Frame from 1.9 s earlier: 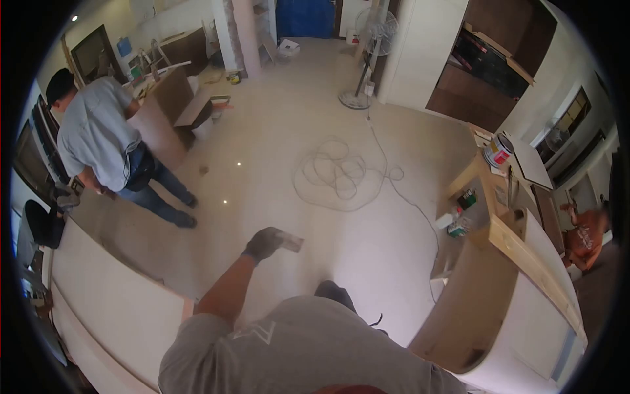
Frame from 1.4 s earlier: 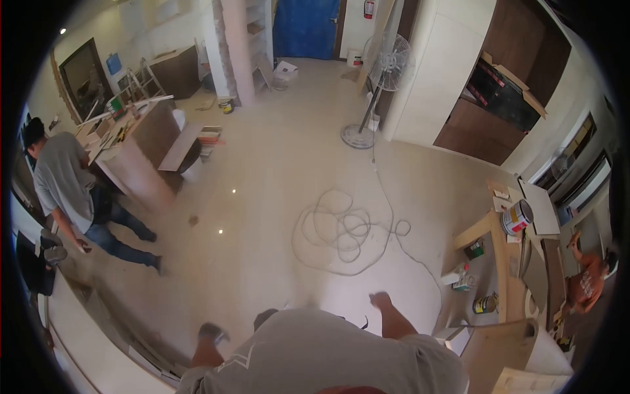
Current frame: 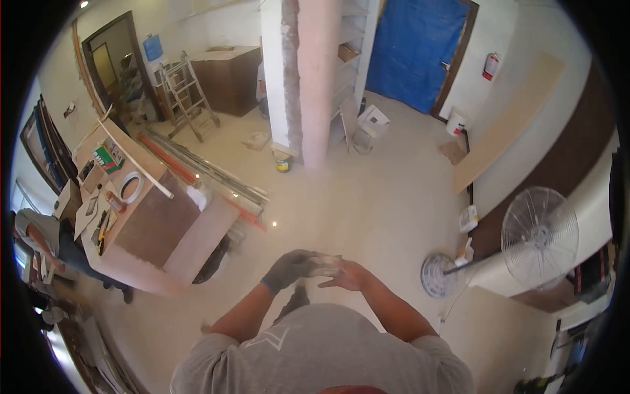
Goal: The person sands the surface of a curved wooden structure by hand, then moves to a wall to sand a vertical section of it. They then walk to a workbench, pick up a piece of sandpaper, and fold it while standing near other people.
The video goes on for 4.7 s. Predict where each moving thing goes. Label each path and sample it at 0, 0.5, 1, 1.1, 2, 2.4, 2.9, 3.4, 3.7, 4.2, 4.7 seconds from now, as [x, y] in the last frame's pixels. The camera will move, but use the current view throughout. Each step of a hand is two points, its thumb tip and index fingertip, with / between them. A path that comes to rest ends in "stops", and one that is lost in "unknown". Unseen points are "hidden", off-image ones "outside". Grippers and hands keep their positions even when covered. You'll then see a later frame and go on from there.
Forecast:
small dark gray piece of sandpaper: [324, 265] [315, 152] [291, 127] [290, 123] [273, 115] [278, 101] [304, 40] [302, 34] [301, 31] [303, 31] [305, 27]
left hand: [310, 263]/[315, 256] [309, 147]/[310, 146] [287, 127]/[287, 131] [285, 124]/[286, 126] [269, 114]/[268, 118] [277, 99]/[276, 97] [306, 46]/[304, 37] [305, 40]/[303, 33] [304, 35]/[302, 29] [305, 36]/[304, 28] [307, 33]/[307, 25]
right hand: [334, 260]/[317, 258] [323, 144]/[318, 151] [321, 21]/[326, 9] [316, 8]/outside [301, 34]/[299, 22] [307, 12]/outside outside stops

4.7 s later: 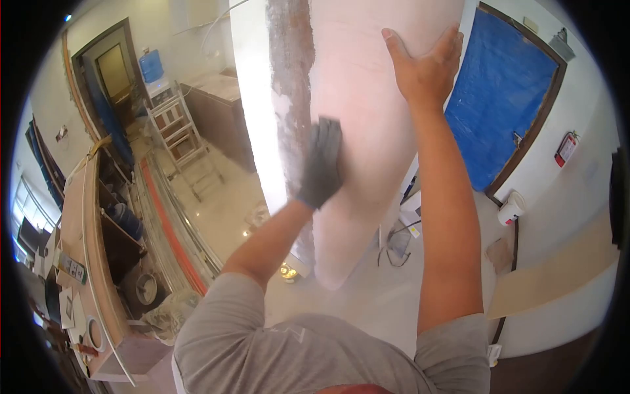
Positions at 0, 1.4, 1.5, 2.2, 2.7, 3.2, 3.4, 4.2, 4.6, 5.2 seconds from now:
small dark gray piece of sandpaper: [330, 123] [364, 149] [365, 151] [403, 57] [378, 44] [413, 55] [411, 129] [432, 79] [416, 119] [391, 97]
left hand: [332, 144]/[336, 116] [371, 168]/[371, 138] [376, 173]/[371, 143] [438, 106]/[383, 59] [412, 110]/[369, 63] [432, 104]/[406, 64] [425, 146]/[419, 119] [431, 122]/[441, 89] [425, 146]/[427, 115] [418, 128]/[388, 109]
right hand: [383, 37]/[457, 27] [381, 224]/[399, 202] [379, 273]/[392, 258] [412, 358]/[413, 362] [405, 344]/[410, 347] [431, 315]/[434, 319] [439, 285]/[442, 286] [453, 302]/[451, 301] [447, 293]/[447, 296] [445, 281]/[446, 285]

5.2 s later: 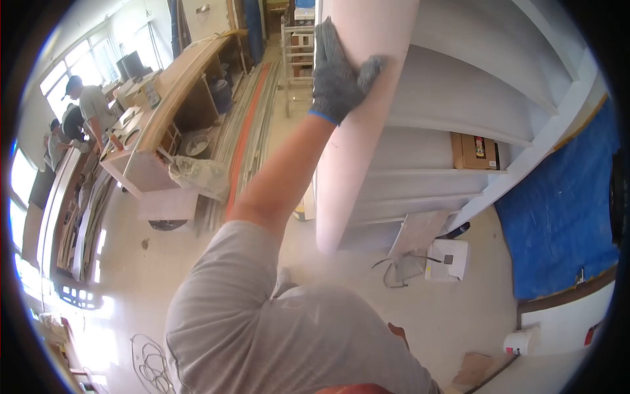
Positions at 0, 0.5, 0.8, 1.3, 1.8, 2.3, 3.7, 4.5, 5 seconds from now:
small dark gray piece of sandpaper: [330, 28] [323, 62] [314, 133] [311, 121] [305, 107] [313, 132] [325, 152] [322, 157] [315, 152]
left hand: [378, 75]/[330, 39] [370, 119]/[332, 80] [354, 154]/[322, 117] [333, 130]/[319, 112] [318, 118]/[311, 104] [328, 136]/[319, 129] [330, 162]/[325, 146] [331, 151]/[321, 153] [328, 152]/[318, 150]
right hand: [388, 322]/[388, 328] [386, 322]/[387, 328] [378, 318]/[381, 323] [359, 310]/[360, 312] [377, 118]/[414, 104] [342, 86]/[383, 72] [339, 89]/[381, 74] [338, 86]/[383, 72] [337, 87]/[375, 72]

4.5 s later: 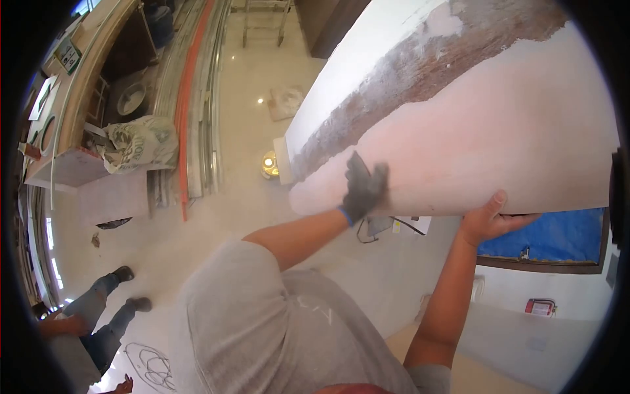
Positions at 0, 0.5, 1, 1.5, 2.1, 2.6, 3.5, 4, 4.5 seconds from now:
small dark gray piece of sandpaper: [358, 163] [353, 157] [382, 159] [396, 161] [488, 182] [580, 198] [581, 220] [419, 243] [404, 259]
left hand: [376, 162]/[351, 151] [379, 169]/[354, 151] [417, 205]/[391, 155] [418, 198]/[398, 159] [488, 222]/[486, 178] [538, 220]/[570, 209] [544, 231]/[576, 229] [420, 244]/[417, 222] [405, 262]/[406, 245]
right hand: [504, 188]/[542, 200] [503, 189]/[539, 198] [500, 184]/[541, 202] [487, 179]/[536, 208] [369, 302]/[375, 297] [393, 302]/[391, 307] [380, 309]/[378, 314] [386, 283]/[389, 272] [404, 269]/[403, 250]

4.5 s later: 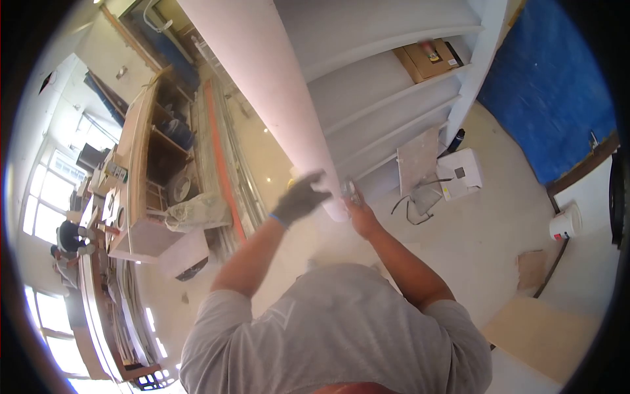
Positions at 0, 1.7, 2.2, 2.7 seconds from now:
small dark gray piece of sandpaper: [348, 190] hidden [328, 180] [330, 181]

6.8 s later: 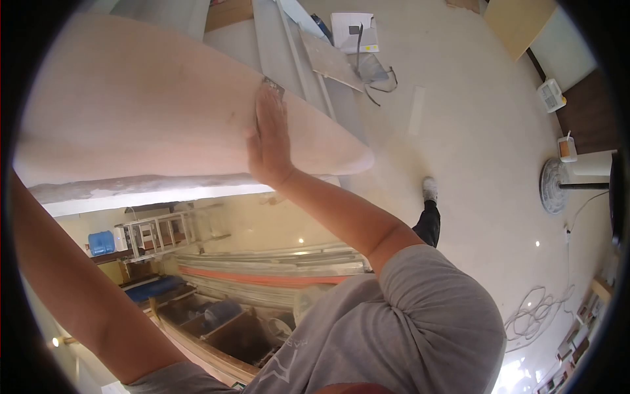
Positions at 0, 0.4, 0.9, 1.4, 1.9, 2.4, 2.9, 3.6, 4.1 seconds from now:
small dark gray piece of sandpaper: hidden [255, 82] hidden hidden hidden [523, 251] [539, 229] [411, 371] outside

